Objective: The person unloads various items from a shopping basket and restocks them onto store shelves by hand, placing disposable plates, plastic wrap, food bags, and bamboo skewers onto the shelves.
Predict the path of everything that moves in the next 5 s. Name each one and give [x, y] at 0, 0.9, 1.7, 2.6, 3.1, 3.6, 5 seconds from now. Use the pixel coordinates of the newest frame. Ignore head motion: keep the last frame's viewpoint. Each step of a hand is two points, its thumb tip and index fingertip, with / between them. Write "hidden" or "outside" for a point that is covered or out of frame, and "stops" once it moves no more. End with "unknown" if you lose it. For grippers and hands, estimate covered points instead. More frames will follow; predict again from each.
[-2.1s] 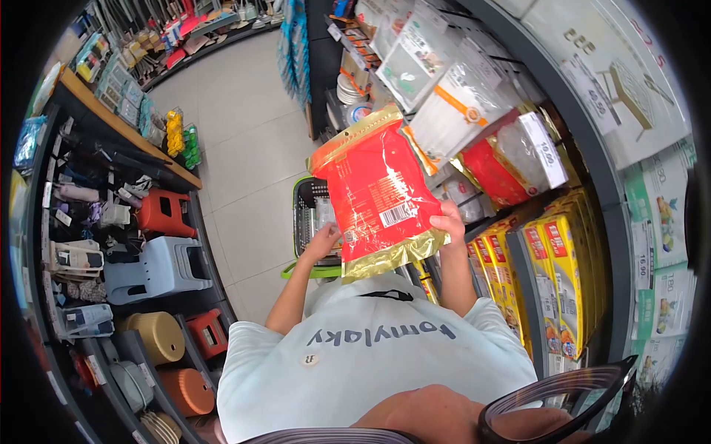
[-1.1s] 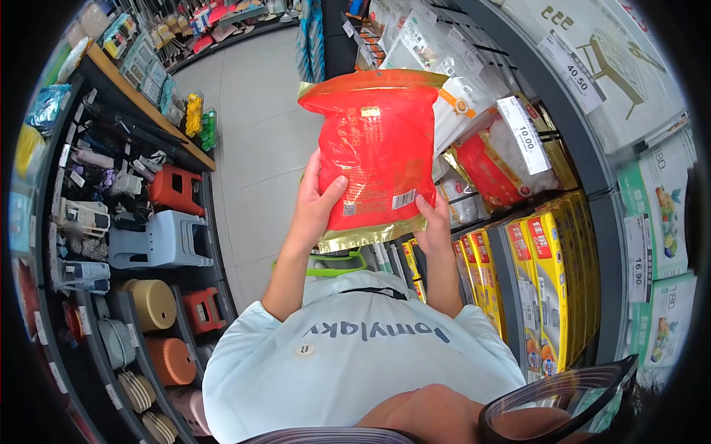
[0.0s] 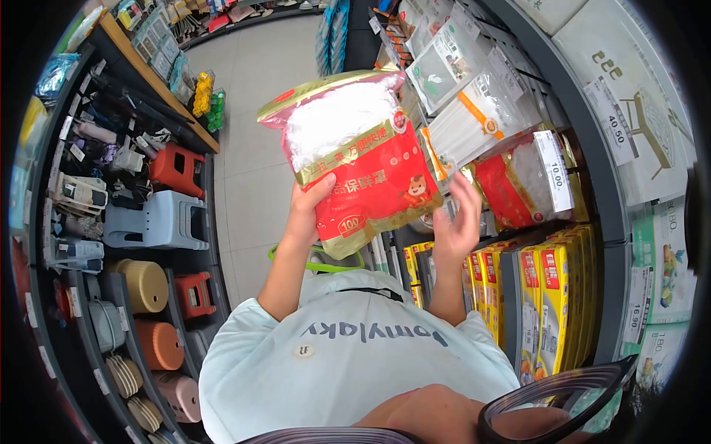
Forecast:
red and gold bag of food covers: [355, 161] [368, 179] [367, 178] [406, 204] [473, 201] [512, 197] [508, 183]
left hand: [325, 174]/[332, 157] [322, 166]/[346, 167] [323, 164]/[346, 163] [370, 202]/[378, 207] [453, 223]/[462, 173] [525, 224]/[535, 166] [536, 232]/[546, 193]
right hand: [431, 206]/[446, 184] [419, 205]/[414, 193] [418, 202]/[412, 193] [432, 239]/[435, 202] [467, 228]/[489, 214] [483, 219]/[506, 212] [500, 218]/[516, 213]

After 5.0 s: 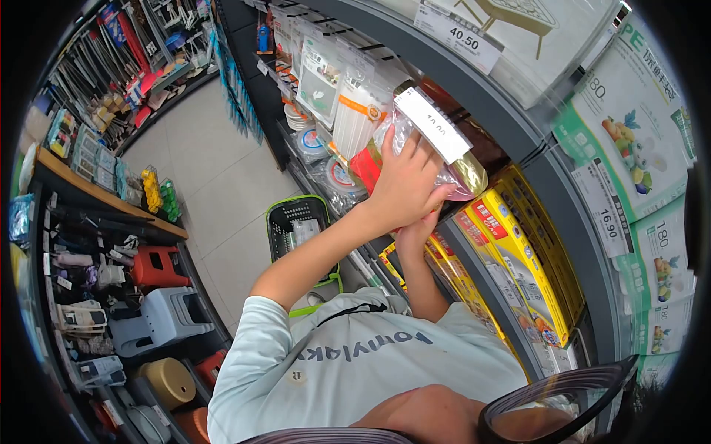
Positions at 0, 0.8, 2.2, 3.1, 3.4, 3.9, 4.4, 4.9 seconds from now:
red and gold bag of food covers: [413, 155] [414, 164] [430, 161] stops
black shopping basket with green handle: [299, 233] [299, 233] [284, 242] [262, 229] [262, 223] [259, 205] [259, 192] [262, 183]
left hand: [451, 191]/[441, 148] [454, 187]/[451, 147] [299, 322]/[294, 324] [290, 305]/[281, 307] [275, 306]/[265, 309] [276, 279]/[265, 285] [276, 266]/[265, 274] [282, 257]/[271, 266]
right hand: [413, 194]/[433, 180] [414, 194]/[426, 177] [329, 303]/[327, 302] [302, 303]/[306, 300] [297, 299]/[299, 298] [296, 273]/[298, 273] [300, 260]/[302, 261] [306, 251]/[306, 253]

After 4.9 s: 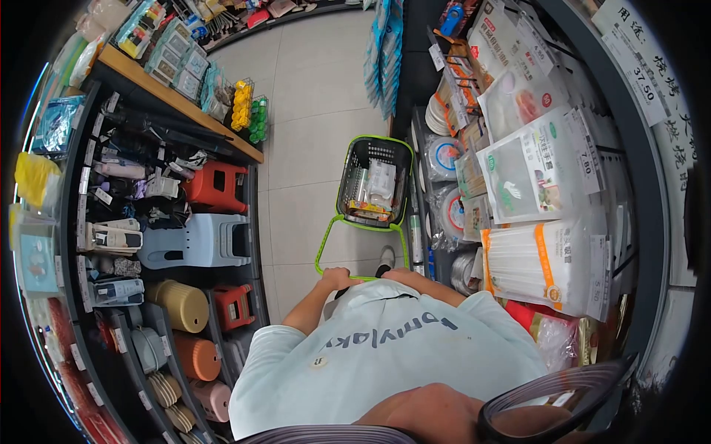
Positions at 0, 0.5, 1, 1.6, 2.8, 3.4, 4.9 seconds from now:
black shopping basket with green handle: [374, 183] [376, 174] [375, 162] [363, 143] [360, 129] [367, 145] [373, 159]
left hand: [362, 284]/[345, 279] [370, 279]/[353, 275] [367, 259]/[351, 257] [347, 232]/[334, 232] [362, 165]/[362, 170] [344, 152]/[344, 159] [354, 183]/[351, 186]
right hand: [387, 286]/[385, 284] [391, 280]/[389, 278] [382, 252]/[386, 255] [364, 225]/[372, 231] [388, 153]/[392, 161] [385, 162]/[388, 169] [382, 183]/[387, 182]

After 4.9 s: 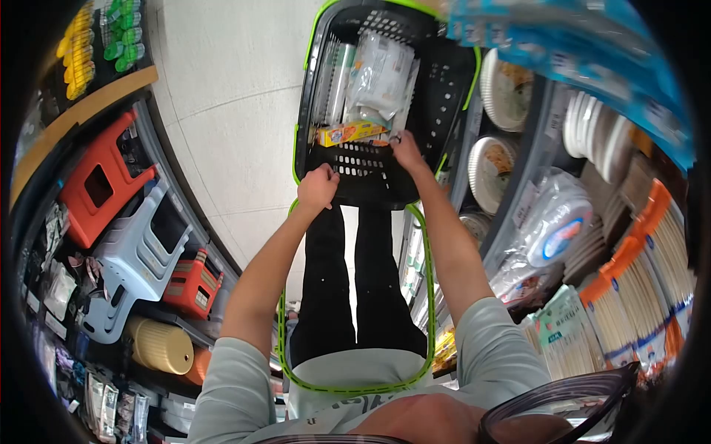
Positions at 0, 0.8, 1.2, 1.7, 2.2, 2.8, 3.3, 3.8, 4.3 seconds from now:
black shopping basket with green handle: [383, 102] [417, 173] stops
orange pack of bamboo skewers: [358, 138] [437, 385] outside outside outside hidden hidden outside outside
left hand: [339, 176]/[332, 180] outside/[388, 421] outside outside unknown
right hand: [392, 140]/[399, 132] outside outside unknown

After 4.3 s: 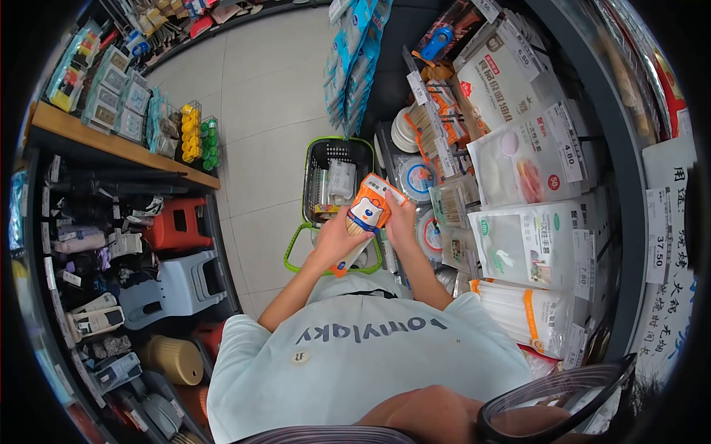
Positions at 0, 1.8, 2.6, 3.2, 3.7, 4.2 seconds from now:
orange pack of bamboo skewers: [360, 222] [438, 168] [428, 170] [437, 171] [430, 168] [446, 165]
left hand: [371, 236]/[352, 211] [346, 257]/[340, 240] [346, 257]/[341, 241] [349, 258]/[343, 245] [346, 259]/[341, 243] [342, 261]/[336, 246]
right hand: [388, 192]/[382, 189] [447, 161]/[451, 157] [451, 163]/[454, 154] [453, 159]/[458, 153] [462, 156]/[462, 153] [436, 173]/[459, 178]

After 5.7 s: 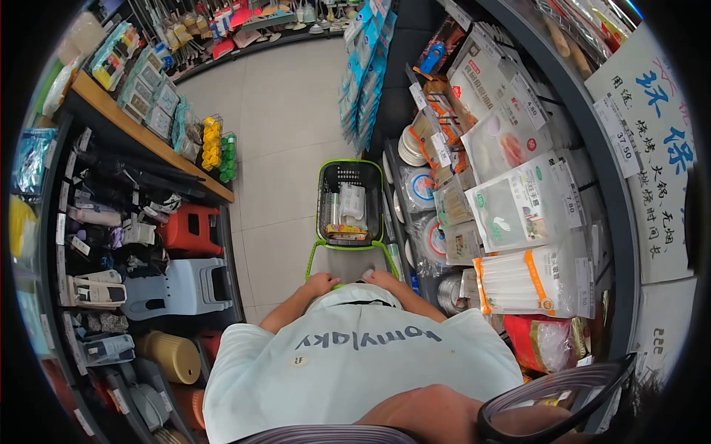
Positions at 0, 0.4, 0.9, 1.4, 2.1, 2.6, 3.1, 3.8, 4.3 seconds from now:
black shopping basket with green handle: [350, 203] [338, 212] [329, 228] [335, 238] [369, 273] [373, 291] [359, 314] [352, 351] [373, 377]
left hand: [340, 280]/[330, 284] [325, 298]/[319, 296] [313, 319]/[311, 316] [322, 328]/[318, 325] [357, 336]/[355, 333] [349, 347]/[348, 351] [342, 391]/[348, 386] [335, 404]/[337, 406] [362, 424]/[363, 425]
right hand: [363, 278]/[369, 282] [356, 289]/[363, 291] [351, 314]/[360, 317] [359, 330]/[369, 326] [397, 349]/[405, 348] [404, 356]/[410, 352] [389, 380]/[393, 376] [369, 403]/[375, 401] [394, 426]/[396, 421]

